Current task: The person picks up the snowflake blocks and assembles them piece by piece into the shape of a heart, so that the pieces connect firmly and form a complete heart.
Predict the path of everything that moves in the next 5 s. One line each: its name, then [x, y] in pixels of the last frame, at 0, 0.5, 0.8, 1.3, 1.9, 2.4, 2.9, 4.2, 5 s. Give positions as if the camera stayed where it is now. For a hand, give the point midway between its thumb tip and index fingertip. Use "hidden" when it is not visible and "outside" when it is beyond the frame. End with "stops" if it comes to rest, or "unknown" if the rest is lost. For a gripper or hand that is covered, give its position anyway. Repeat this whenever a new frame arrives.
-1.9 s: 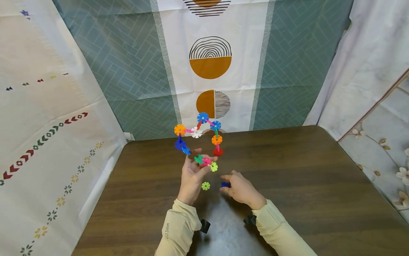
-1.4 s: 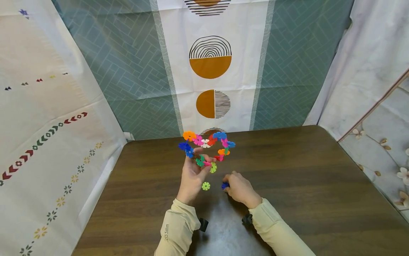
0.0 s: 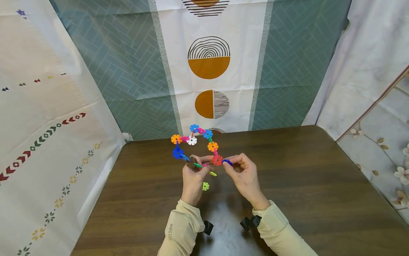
dark blue snowflake block: [228, 162] [223, 164] [221, 167] [221, 168] [222, 171] [224, 173] [224, 172] [225, 168] [211, 166]
left hand: [206, 166] [205, 164] [205, 160] [209, 156] [214, 161] [217, 162] [217, 162] [205, 162] [203, 160]
right hand: [224, 164] [221, 168] [220, 172] [217, 168] [218, 169] [219, 171] [220, 171] [220, 163] [207, 185]

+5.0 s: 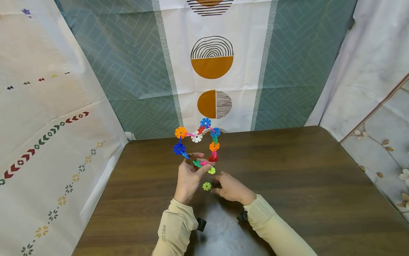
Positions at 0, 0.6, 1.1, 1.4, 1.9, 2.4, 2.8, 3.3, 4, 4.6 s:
multicolored snowflake block heart: [198, 146] [198, 146] [198, 146] [198, 145] [197, 145] [199, 145] [200, 146] [200, 146] [209, 139] [209, 139]
dark blue snowflake block: [213, 166] [214, 167] [214, 167] [215, 166] [214, 166] [215, 166] [217, 167] [218, 166] [222, 160] [221, 160]
lime green snowflake block: [206, 186] [212, 192] [214, 196] [214, 191] [220, 176] [220, 174] [220, 173] [221, 172] [223, 167] [221, 166]
left hand: [205, 160] [206, 160] [206, 160] [206, 160] [206, 160] [207, 160] [208, 161] [210, 161] [214, 164] [216, 167]
right hand: [209, 185] [211, 195] [213, 196] [213, 191] [218, 178] [220, 175] [220, 174] [220, 173] [223, 169] [221, 169]

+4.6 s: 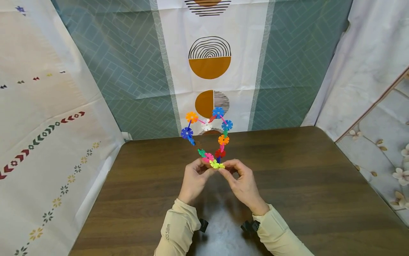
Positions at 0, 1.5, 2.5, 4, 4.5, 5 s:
multicolored snowflake block heart: [207, 139] [220, 141] [219, 140] [221, 139] [225, 138] [227, 138]
right hand: [219, 169] [226, 156] [228, 150] [229, 151] [226, 154] [226, 157]

